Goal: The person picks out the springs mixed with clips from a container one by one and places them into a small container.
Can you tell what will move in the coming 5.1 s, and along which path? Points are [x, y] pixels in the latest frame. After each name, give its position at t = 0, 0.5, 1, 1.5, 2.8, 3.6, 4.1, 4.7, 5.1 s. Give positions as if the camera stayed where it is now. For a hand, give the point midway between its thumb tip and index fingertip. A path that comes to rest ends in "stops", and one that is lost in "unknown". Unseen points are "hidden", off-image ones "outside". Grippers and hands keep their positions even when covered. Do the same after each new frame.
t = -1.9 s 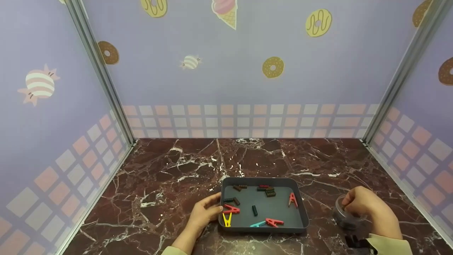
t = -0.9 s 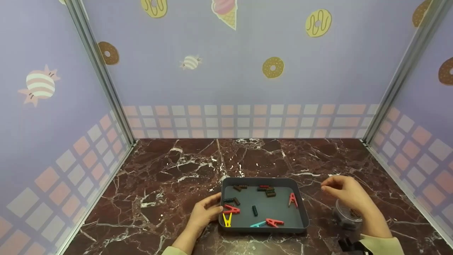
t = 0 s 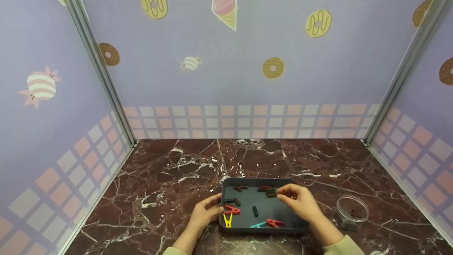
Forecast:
black spring: [256, 211] [256, 211] [255, 209] [254, 210] [280, 200] [326, 195] [351, 204] [349, 210] hidden
right hand: [274, 191] [258, 204] [252, 209] [253, 209] [276, 199] [323, 194] [347, 203] [349, 206] [346, 202]

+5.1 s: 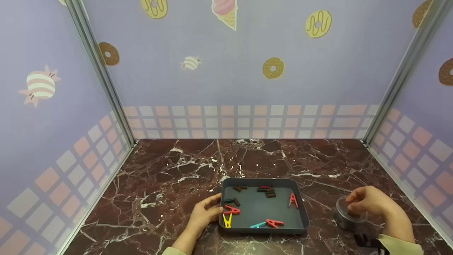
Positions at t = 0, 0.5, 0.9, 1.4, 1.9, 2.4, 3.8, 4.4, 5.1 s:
olive brown spring: [270, 196] [270, 196] [270, 196] [270, 196] [270, 196] [270, 196] [271, 197] [274, 198] [291, 197]
right hand: [345, 203] [333, 191] [325, 185] [308, 183] [287, 184] [274, 189] [270, 196] [272, 196] [289, 195]

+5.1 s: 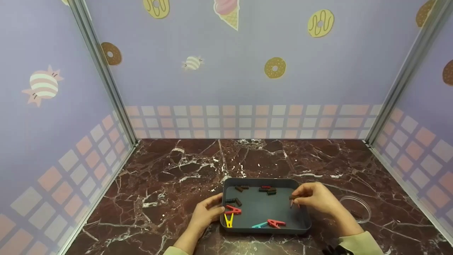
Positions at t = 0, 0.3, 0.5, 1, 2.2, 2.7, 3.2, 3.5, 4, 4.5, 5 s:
olive brown spring: [293, 198] [302, 197] [308, 196] [338, 197] [354, 205] hidden hidden hidden hidden hidden hidden
right hand: [290, 195] [299, 195] [305, 194] [333, 195] [351, 202] [351, 202] [351, 201] [349, 198] [335, 187] [319, 183] [296, 183]

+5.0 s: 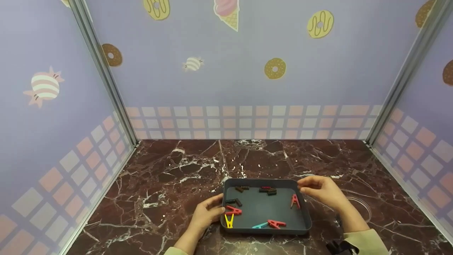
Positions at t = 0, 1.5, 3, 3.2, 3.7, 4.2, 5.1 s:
dark green spring: [272, 193] [272, 194] [281, 196] [286, 195] [297, 195] [312, 194] [352, 197]
right hand: [297, 183] [271, 193] [278, 194] [282, 194] [293, 193] [310, 191] [349, 196]

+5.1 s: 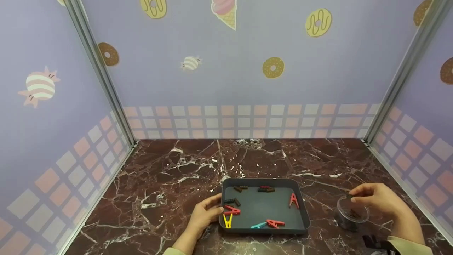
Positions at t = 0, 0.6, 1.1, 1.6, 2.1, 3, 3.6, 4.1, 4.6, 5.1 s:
right hand: [347, 195] [353, 201] [353, 200] [353, 200] [351, 198] [324, 181] [305, 180] [284, 179] [272, 183] [269, 187]

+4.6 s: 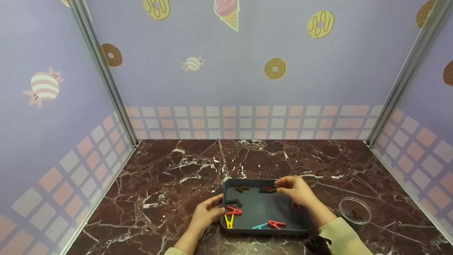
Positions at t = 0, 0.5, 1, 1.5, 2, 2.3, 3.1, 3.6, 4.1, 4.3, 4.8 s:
reddish brown spring: [273, 191] [273, 191] [272, 194] [273, 197] [278, 195] [282, 194] [300, 192] [321, 190] [345, 194] [353, 198] [358, 202]
right hand: [274, 184] [271, 188] [270, 193] [271, 196] [276, 193] [280, 192] [297, 190] [316, 188] [339, 193] [349, 197] [354, 199]

